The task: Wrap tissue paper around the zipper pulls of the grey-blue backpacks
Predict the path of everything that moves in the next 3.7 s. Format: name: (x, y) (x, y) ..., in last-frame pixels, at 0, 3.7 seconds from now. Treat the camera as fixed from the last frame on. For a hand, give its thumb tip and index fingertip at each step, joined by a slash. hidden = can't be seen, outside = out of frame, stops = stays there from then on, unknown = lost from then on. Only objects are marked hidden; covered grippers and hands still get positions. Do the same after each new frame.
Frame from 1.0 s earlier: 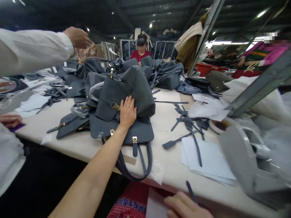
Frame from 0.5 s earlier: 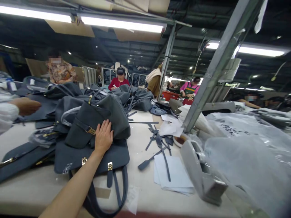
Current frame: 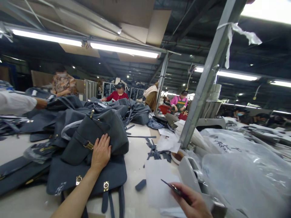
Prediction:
grey-blue backpack with gold clasp: (95, 138) (136, 122)
short grey-blue strap with gold buckle: (173, 188) (144, 112)
left hand: (110, 145)/(110, 137) (145, 121)/(145, 123)
right hand: (173, 192)/(168, 187) (147, 107)/(146, 109)

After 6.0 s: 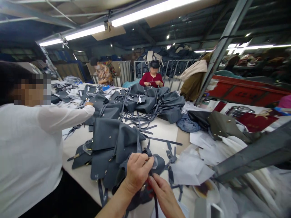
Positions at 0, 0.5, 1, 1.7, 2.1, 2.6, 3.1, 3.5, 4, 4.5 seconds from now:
grey-blue backpack with gold clasp: (142, 179) (137, 182) (141, 184) (140, 184) (139, 181) (139, 180) (142, 179) (141, 178) (144, 176) (144, 175)
short grey-blue strap with gold buckle: (153, 191) (156, 186) (151, 178) (148, 169) (151, 173) (151, 167) (151, 161) (152, 168) (155, 163) (153, 163)
left hand: (150, 162)/(154, 161) (151, 178)/(157, 171) (150, 170)/(146, 170) (149, 177)/(144, 172) (147, 174)/(147, 176) (152, 169)/(149, 168) (149, 166)/(151, 172) (147, 166)/(150, 172) (154, 179)/(156, 177) (152, 170)/(157, 172)
right hand: (148, 176)/(146, 184) (151, 181)/(148, 179) (151, 186)/(151, 186) (149, 174)/(150, 168) (150, 175)/(152, 170) (151, 171)/(153, 167) (152, 168)/(153, 165) (153, 173)/(157, 166) (154, 170)/(152, 166) (157, 168)/(151, 157)

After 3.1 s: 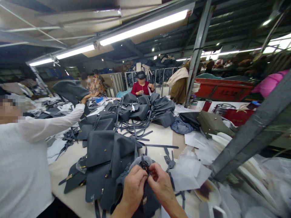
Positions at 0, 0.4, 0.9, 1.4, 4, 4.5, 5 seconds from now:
grey-blue backpack with gold clasp: (139, 191) (137, 191) (140, 187) (140, 187) (137, 183) (134, 174) (138, 177)
short grey-blue strap with gold buckle: (146, 170) (147, 177) (150, 172) (148, 172) (138, 178) (130, 157) (132, 174)
left hand: (144, 175)/(147, 182) (143, 176)/(146, 182) (149, 188)/(152, 186) (147, 179)/(152, 180) (141, 164)/(140, 170) (134, 149)/(135, 146) (135, 159)/(136, 164)
right hand: (148, 177)/(149, 174) (149, 183)/(153, 174) (150, 179)/(148, 175) (154, 176)/(147, 166) (135, 208)/(134, 203) unknown

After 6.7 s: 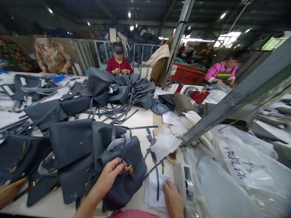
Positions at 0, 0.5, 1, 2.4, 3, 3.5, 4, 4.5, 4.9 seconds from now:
grey-blue backpack with gold clasp: (124, 171) (119, 176) (117, 177) (113, 182) (113, 182) (114, 183) (98, 187) (96, 190) (98, 176)
short grey-blue strap with gold buckle: (122, 162) (121, 162) (120, 165) (120, 167) (121, 167) (124, 170) (121, 177) (121, 181) (119, 171)
white tissue paper sheet: (157, 191) (157, 191) (158, 191) (158, 194) (161, 192) (154, 192) (136, 180) (128, 176) (124, 169)
left hand: (125, 164)/(126, 167) (124, 162)/(125, 165) (124, 163)/(125, 166) (124, 164)/(125, 167) (124, 166)/(125, 169) (124, 169)/(124, 167) (122, 172)/(127, 165) (122, 183)/(120, 182) (120, 167)/(116, 169)
right hand: (166, 189)/(162, 186) (166, 185)/(162, 183) (159, 187)/(156, 190) (160, 189)/(158, 189) (155, 195)/(154, 197) (165, 181)/(165, 183) (143, 176)/(139, 170) (132, 175)/(132, 173) (131, 161)/(128, 155)

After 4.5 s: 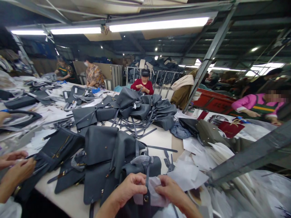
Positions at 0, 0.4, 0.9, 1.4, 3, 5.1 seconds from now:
grey-blue backpack with gold clasp: (139, 185) (139, 174) stops
short grey-blue strap with gold buckle: (146, 193) (144, 182) (146, 181) (147, 181) (147, 175) (145, 178)
white tissue paper sheet: (151, 191) (148, 182) (148, 181) (147, 180) (145, 174) (145, 181)
left hand: (148, 195)/(146, 193) (146, 178)/(141, 180) (145, 177)/(140, 171) (144, 172)/(140, 164) (149, 166)/(147, 169) (150, 163)/(146, 165)
right hand: (155, 192)/(154, 190) (157, 175)/(151, 169) (154, 174)/(151, 170) (152, 178)/(155, 163) (149, 174)/(148, 177) unknown

